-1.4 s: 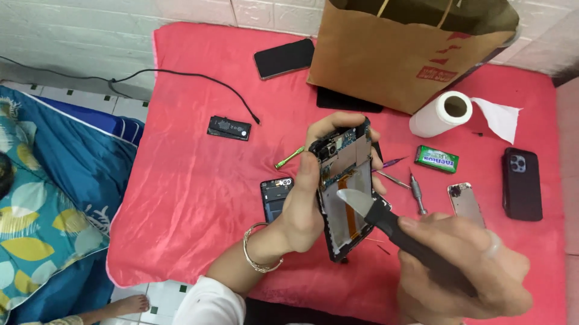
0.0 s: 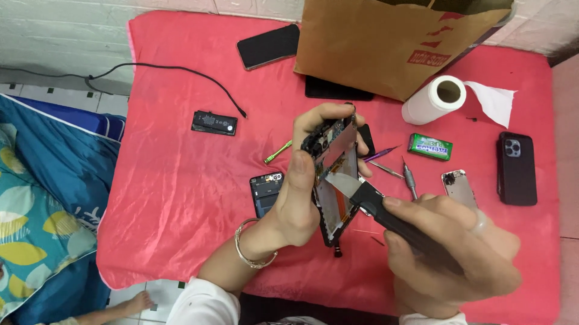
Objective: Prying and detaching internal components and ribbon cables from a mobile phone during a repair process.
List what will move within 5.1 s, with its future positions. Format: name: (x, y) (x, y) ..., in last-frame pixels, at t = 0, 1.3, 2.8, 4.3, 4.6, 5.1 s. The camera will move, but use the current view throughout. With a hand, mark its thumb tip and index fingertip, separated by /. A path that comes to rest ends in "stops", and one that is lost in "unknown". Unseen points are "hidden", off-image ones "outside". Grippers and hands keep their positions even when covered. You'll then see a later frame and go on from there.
opened phone frame with orange ribbon cable: (335, 181) (337, 167) (292, 139) (338, 159) (337, 161) (349, 183)
black-handled pry knife: (385, 212) (383, 192) (324, 176) (358, 185) (359, 189) (401, 198)
blue phone motherboard with metal shield: (336, 146) (336, 131) (281, 117) (337, 130) (336, 133) (347, 153)
left hand: (304, 155)/(345, 116) (311, 136)/(346, 101) (246, 148)/(285, 91) (290, 148)/(339, 99) (289, 156)/(341, 101) (290, 152)/(365, 117)
right hand: (396, 216)/(402, 199) (395, 187)/(398, 182) (326, 191)/(321, 163) (361, 190)/(353, 181) (363, 195)/(357, 185) (407, 209)/(409, 196)

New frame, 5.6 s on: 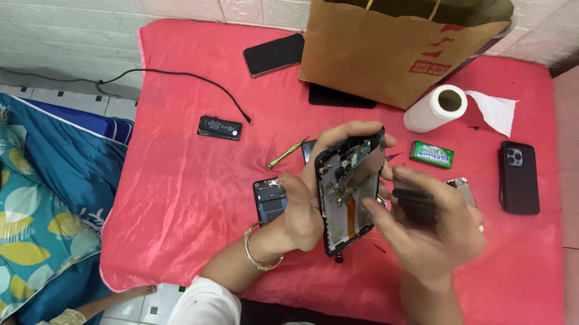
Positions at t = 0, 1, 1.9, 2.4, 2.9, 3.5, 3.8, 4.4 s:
opened phone frame with orange ribbon cable: (349, 191) (355, 190) (355, 192) (357, 200) (374, 203) (375, 215) (369, 219) (378, 217)
black-handled pry knife: (413, 200) (429, 188) (473, 200) (490, 204) (419, 211) (469, 219) (479, 202) (456, 204)
blue phone motherboard with metal shield: (356, 166) (404, 170) (423, 175) (433, 180) (377, 168) (379, 182) (375, 182) (382, 185)
left hand: (283, 176)/(373, 129) (334, 155)/(388, 123) (329, 154)/(387, 128) (325, 161)/(386, 135) (371, 166)/(407, 137) (346, 163)/(414, 152) (334, 157)/(414, 160) (343, 162)/(416, 162)
right hand: (363, 197)/(410, 172) (390, 203)/(406, 143) (411, 206)/(425, 147) (427, 205)/(434, 151) (378, 200)/(417, 148) (419, 192)/(441, 184) (425, 192)/(436, 186) (414, 196)/(427, 190)

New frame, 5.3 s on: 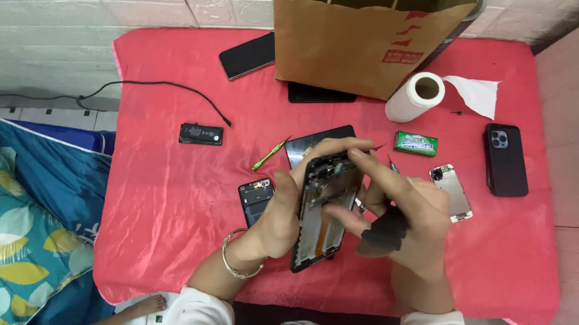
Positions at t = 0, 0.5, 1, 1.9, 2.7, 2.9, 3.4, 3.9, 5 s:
opened phone frame with orange ribbon cable: (324, 213) (325, 212) (321, 213) (313, 215) (317, 217) (319, 218) (319, 198) (313, 195) (314, 198)
black-handled pry knife: (385, 231) (393, 240) (432, 218) (402, 202) (398, 200) (400, 202) (386, 198) (395, 191) (377, 198)
blue phone motherboard with metal shield: (334, 183) (334, 185) (329, 180) (318, 189) (322, 192) (322, 192) (318, 178) (312, 173) (311, 173)
left hand: (275, 174)/(365, 148) (275, 176)/(371, 148) (293, 167)/(365, 145) (267, 169)/(361, 160) (275, 173)/(363, 162) (273, 176)/(365, 163) (272, 165)/(341, 151) (269, 158)/(330, 147) (331, 181)/(346, 149)
right hand: (328, 203)/(359, 155) (332, 195)/(358, 162) (380, 184)/(392, 172) (405, 199)/(405, 213) (397, 196)/(390, 205) (396, 203)/(385, 195) (377, 195)/(379, 177) (386, 188)/(390, 173) (374, 199)/(380, 176)

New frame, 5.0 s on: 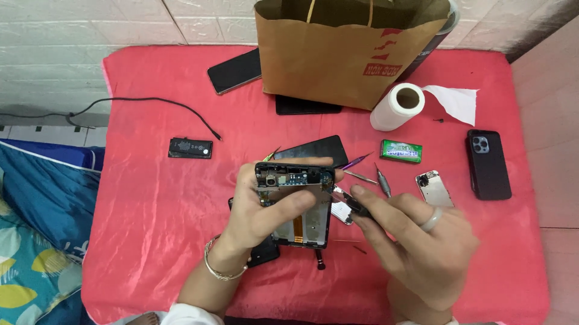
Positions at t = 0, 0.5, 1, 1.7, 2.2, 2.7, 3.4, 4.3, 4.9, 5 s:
opened phone frame with orange ribbon cable: (299, 209) (301, 209) (307, 209) (297, 211) (321, 268) (323, 281) (327, 299) (306, 270) (311, 265) (311, 265)
black-handled pry knife: (360, 208) (371, 206) (362, 185) (314, 173) (325, 249) (334, 266) (333, 271) (327, 248) (351, 235) (350, 232)
blue phone motherboard with metal shield: (295, 185) (300, 181) (304, 182) (276, 199) (306, 264) (312, 282) (312, 300) (302, 256) (315, 244) (313, 241)
left hand: (313, 193)/(328, 161) (306, 180)/(328, 158) (316, 186)/(299, 144) (293, 209)/(271, 171) (323, 273)/(307, 240) (326, 295)/(309, 264) (318, 300)/(317, 286) (307, 258)/(300, 247) (313, 243)/(316, 232) (312, 239)/(316, 228)
right hand: (358, 208)/(362, 186) (366, 207)/(365, 191) (344, 190)/(341, 181) (304, 177)/(306, 176) (325, 255)/(315, 246) (325, 293)/(318, 249) (332, 306)/(320, 261) (323, 250)/(325, 265) (340, 245)/(337, 240) (338, 243)/(335, 239)

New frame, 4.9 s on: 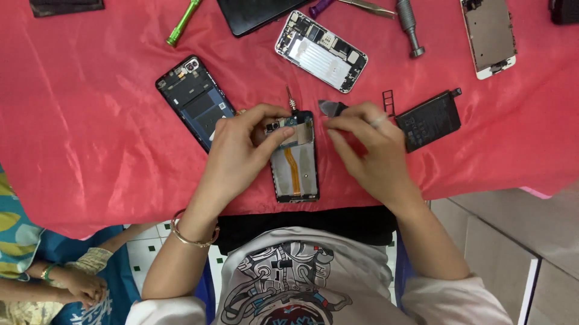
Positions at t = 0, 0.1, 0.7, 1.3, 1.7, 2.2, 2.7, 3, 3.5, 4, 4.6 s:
opened phone frame with orange ribbon cable: (294, 158) (294, 158) (294, 158) (294, 158) (294, 158) (304, 152) stops
black-handled pry knife: (344, 111) (343, 109) (340, 150) (323, 167) (317, 155) (320, 152) (317, 149) (325, 143) (347, 130) (343, 125) (343, 125)
blue phone motherboard with metal shield: (291, 132) (289, 128) (293, 124) (295, 127) (300, 123) (299, 125) (298, 122) (293, 124) (283, 147) (297, 228) outside
left hand: (289, 130)/(291, 113) (286, 124)/(291, 107) (287, 119)/(297, 104) (288, 119)/(297, 106) (290, 117)/(294, 105) (301, 140)/(289, 106) (298, 137)/(289, 100) (292, 139)/(283, 103) (283, 158)/(274, 122) (293, 249)/(292, 226) outside
right hand: (330, 128)/(324, 121) (326, 126)/(322, 120) (340, 152)/(346, 135) (322, 164)/(330, 147) (318, 154)/(329, 137) (320, 151)/(333, 131) (316, 152)/(329, 129) (323, 149)/(339, 125) (355, 143)/(369, 118) (327, 224)/(328, 221) (349, 315)/(337, 281)

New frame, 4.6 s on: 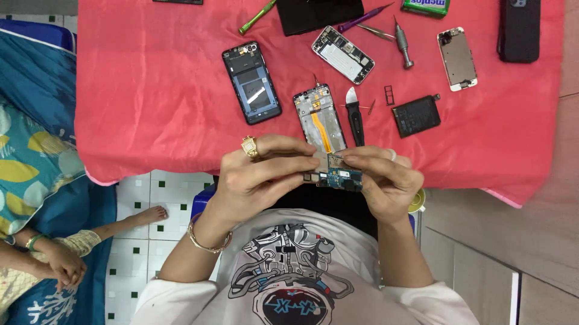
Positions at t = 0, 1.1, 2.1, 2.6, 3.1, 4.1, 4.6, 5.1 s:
blue phone motherboard with metal shield: (333, 174) (275, 126) (300, 187) (313, 216) (319, 214) (319, 217) (329, 174) (326, 172)
left hand: (307, 173)/(316, 162) (267, 133)/(265, 124) (278, 214)/(282, 206) (280, 230)/(286, 232) (281, 244)/(295, 238) (286, 227)/(284, 214) (298, 191)/(300, 168) (290, 177)/(301, 164)
right hand: (358, 176)/(350, 159) (342, 118)/(343, 115) (333, 128)/(337, 123) (348, 146)/(355, 124) (350, 195)/(353, 197) (346, 201)/(349, 197) (355, 181)/(358, 172) (355, 176)/(357, 167)

